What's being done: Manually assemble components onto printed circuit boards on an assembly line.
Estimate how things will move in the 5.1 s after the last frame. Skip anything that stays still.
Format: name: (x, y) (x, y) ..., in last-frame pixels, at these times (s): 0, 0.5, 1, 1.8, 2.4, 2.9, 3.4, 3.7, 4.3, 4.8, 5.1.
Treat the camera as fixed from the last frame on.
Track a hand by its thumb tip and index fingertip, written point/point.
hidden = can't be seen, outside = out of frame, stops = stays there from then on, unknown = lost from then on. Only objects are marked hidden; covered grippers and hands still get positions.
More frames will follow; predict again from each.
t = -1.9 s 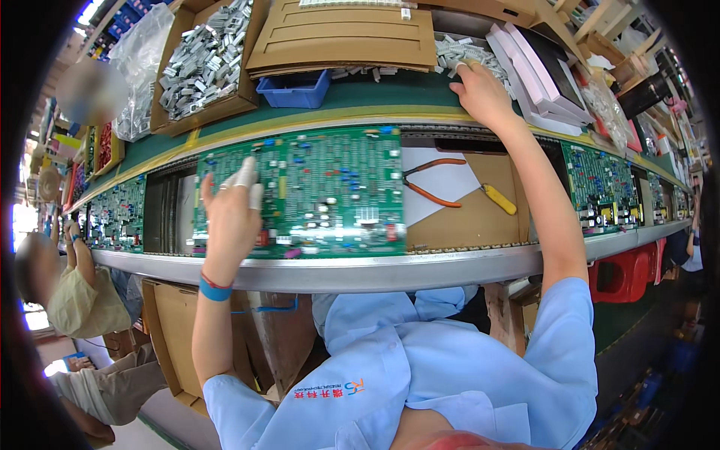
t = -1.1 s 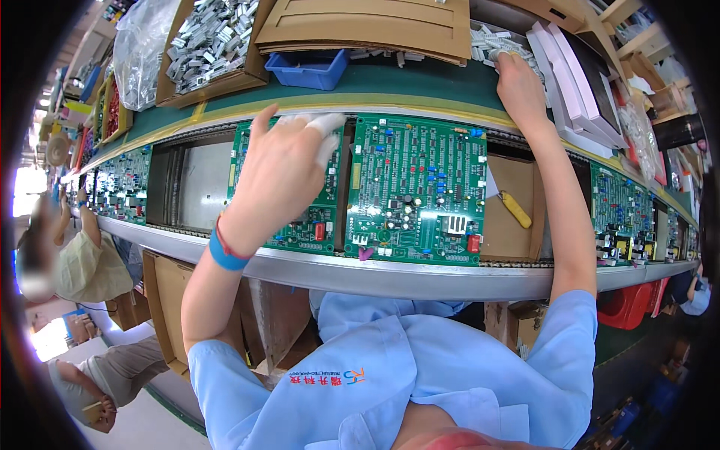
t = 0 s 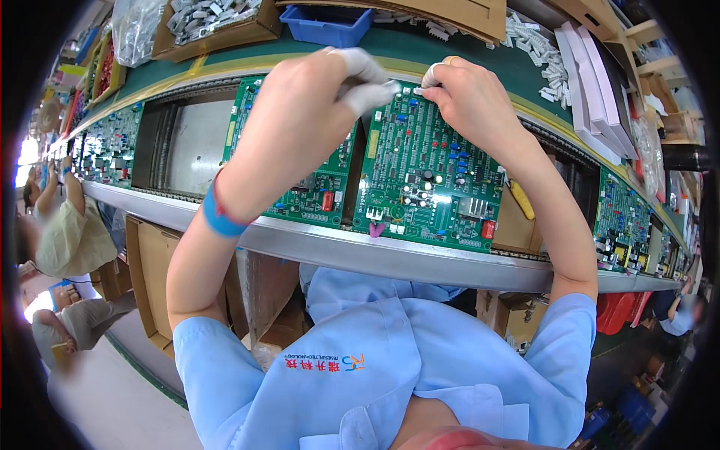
long white connector: (421, 90) (419, 90) (444, 99) stops
long white connector: hidden hidden (501, 103) (450, 153) (365, 67) (279, 55) (278, 85) (290, 86) (278, 70) (284, 77) (285, 81)
white connector: (390, 88) (349, 192) (360, 194) (372, 199) (382, 204) stops
white connector: hidden hidden hidden (436, 160) (162, 168) (190, 181) (227, 178) (230, 179) stops
left hand: (377, 92)/(374, 80) (341, 201)/(332, 203) (355, 196)/(338, 203) (446, 183)/(422, 145) (170, 171)/(177, 154) (195, 182)/(202, 168) (228, 183)/(222, 185) (227, 184)/(221, 185) (204, 157)/(205, 167) (204, 172)/(210, 172) (196, 171)/(203, 166)
right hand: (430, 91)/(430, 88) (437, 88)/(435, 84) (501, 112)/(489, 83) (458, 165)/(438, 113) (373, 62)/(361, 52) (286, 51)/(287, 43) (289, 80)/(292, 73) (302, 86)/(307, 77) (286, 65)/(294, 63) (294, 74)/(300, 68) (435, 12)/(433, 2)

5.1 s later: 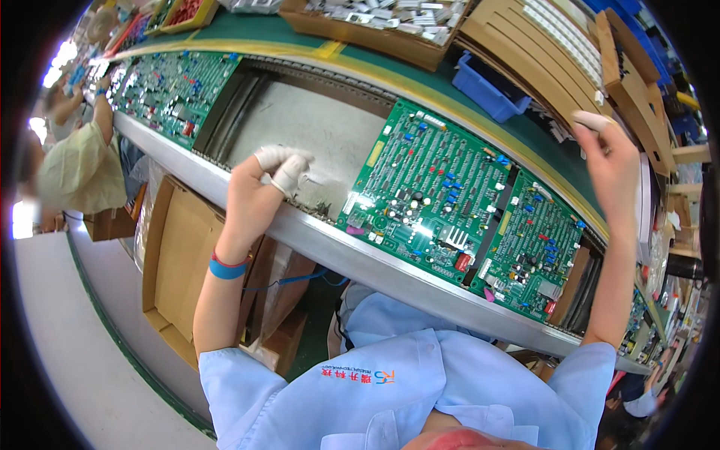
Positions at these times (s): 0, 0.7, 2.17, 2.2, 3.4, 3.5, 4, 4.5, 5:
black box relay: hidden hidden hidden hidden (584, 272) (582, 273) (580, 276) (580, 278) (556, 274)
black box relay: hidden hidden hidden hidden (594, 279) (592, 280) (589, 282) (589, 285) (568, 280)
small aluminium heat sink: hidden hidden (535, 199) (538, 227) (511, 271) (512, 271) (514, 272) (514, 276) (507, 273)
left hand: (302, 165)/(309, 162) (363, 13)/outside (507, 187)/(513, 171) (516, 223)/(523, 211) (497, 270)/(500, 260) (497, 271)/(502, 260) (493, 269)/(502, 260) (486, 273)/(504, 264) (482, 261)/(497, 253)
right hand: (579, 129)/(578, 117) (655, 231)/(661, 222) (667, 209)/(672, 207) (669, 211)/(674, 210) (583, 289)/(598, 266) (582, 290)/(597, 268) (575, 289)/(591, 271) (574, 294)/(591, 275) (560, 287)/(570, 269)

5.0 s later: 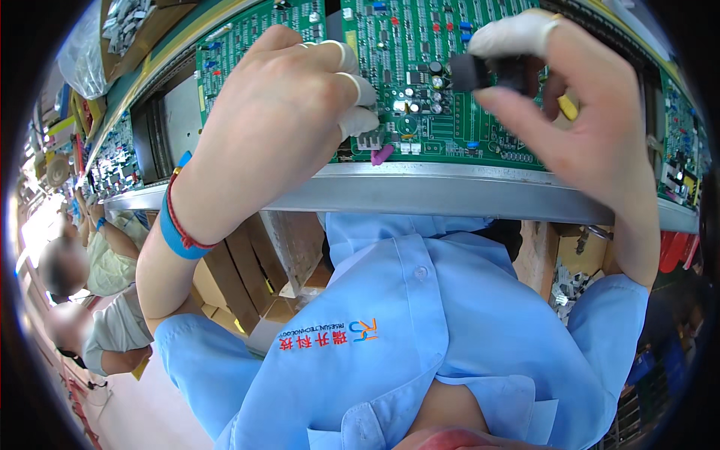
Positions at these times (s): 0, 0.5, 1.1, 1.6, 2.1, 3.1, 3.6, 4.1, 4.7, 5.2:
black box relay: (467, 72) (420, 100) hidden hidden hidden hidden hidden hidden (441, 104) (441, 104)
black box relay: (512, 74) hidden hidden (257, 68) (223, 122) (239, 124) stops
small aluminium heat sink: (369, 112) (417, 110) stops
small aluminium heat sink: hidden hidden hidden hidden hidden (167, 114) (224, 127) (229, 129) (221, 140) (224, 139)
left hand: (338, 116)/(352, 94) (207, 81)/(212, 57) (134, 25)/(132, 15) outside (119, 15)/(119, 10) (161, 124)/(160, 104) (218, 135)/(219, 120) (220, 135)/(225, 121) (218, 143)/(212, 124) outside
right hand: (507, 95)/(486, 50) (437, 109)/(445, 91) (382, 81)/(323, 51) (283, 67)/(242, 70) (237, 121)/(216, 112) (238, 114)/(210, 93) (306, 77)/(276, 42) (352, 52)/(328, 18) unknown

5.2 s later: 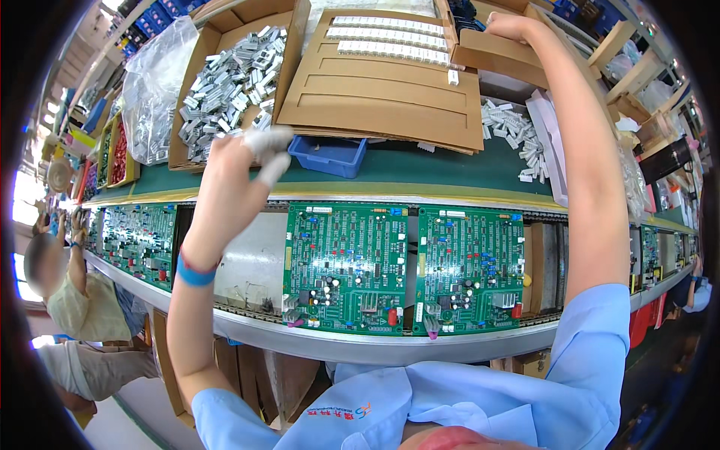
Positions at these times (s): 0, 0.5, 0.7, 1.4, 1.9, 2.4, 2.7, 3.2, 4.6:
black and blue capacitor: hidden hidden hidden (546, 24) (543, 205) (467, 323) (454, 317) (452, 320) hidden
black and blue capacitor: hidden hidden hidden (561, 36) (561, 204) (505, 310) hidden hidden (539, 310)
wide white connector: hidden hidden hidden (345, 49) (351, 119) (411, 298) (409, 292) (414, 298) (469, 325)
wide white connector: hidden hidden hidden hidden (344, 134) (380, 311) (381, 299) (382, 282) hidden
left hand: (284, 159)/(288, 138) (345, 47)/(348, 41) (346, 49)/(347, 39) (343, 54)/(335, 43) (335, 107)/(352, 93) (406, 295)/(411, 276) (400, 295)/(404, 277) (408, 297)/(411, 285) (463, 316)/(464, 305)
right hand: (485, 38)/(490, 32) (489, 31)/(490, 30) (498, 33)/(496, 30) (529, 12)/(517, 14) (533, 180)/(519, 182) (473, 318)/(473, 299) (465, 320)/(468, 305) (464, 323)/(469, 308) (538, 315)/(533, 291)

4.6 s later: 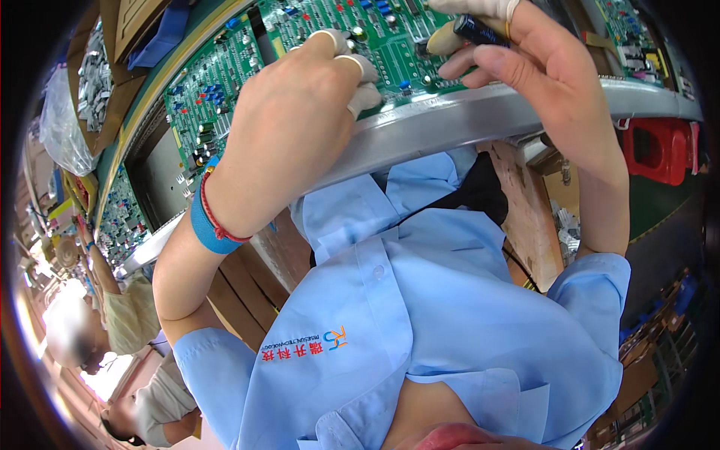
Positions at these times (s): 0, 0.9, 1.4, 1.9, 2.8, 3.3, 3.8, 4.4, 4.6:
black and blue capacitor: (481, 33) (425, 63) (231, 121) (242, 97) (216, 155) (208, 158) (204, 171) (211, 168) (201, 170)
wide white connector: hidden hidden hidden (226, 156) (220, 171) (224, 173) stops
left hand: (363, 93)/(360, 77) (262, 99)/(283, 66) (193, 179)/(191, 151) (221, 164)/(211, 121) (219, 170)/(199, 135) (198, 185)/(165, 152) (165, 193)/(146, 183) (172, 190)/(155, 181) (167, 190)/(154, 180)
right hand: (480, 38)/(450, 5) (459, 64)/(427, 36) (247, 112)/(251, 78) (259, 85)/(262, 67) (230, 145)/(226, 124) (222, 148)/(214, 130) (230, 151)/(208, 156) (235, 156)/(216, 152) (213, 153)/(204, 138)

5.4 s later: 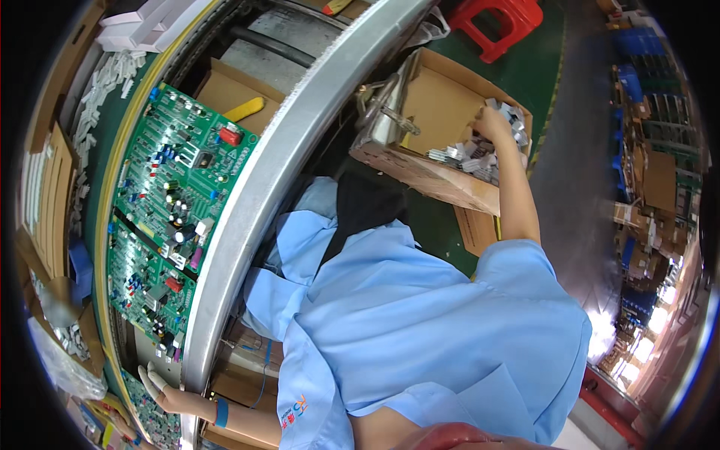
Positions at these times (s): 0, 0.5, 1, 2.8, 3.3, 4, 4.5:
heat sink with transistor: hidden hidden (502, 71) (180, 185) (202, 200) stops
yellow and black transformer: hidden hidden hidden hidden hidden (329, 449) outside
left hand: (147, 373)/(140, 366) (82, 333)/(75, 322) (60, 250)/(57, 240) (347, 445)/(346, 444) (331, 444)/(330, 439) (322, 449)/(323, 447) outside
right hand: (477, 124)/(480, 116) (471, 124)/(471, 119) (499, 73)/(496, 60) (191, 175)/(157, 177) (218, 190)/(190, 190) (223, 190)/(196, 194) (222, 191)/(196, 195)

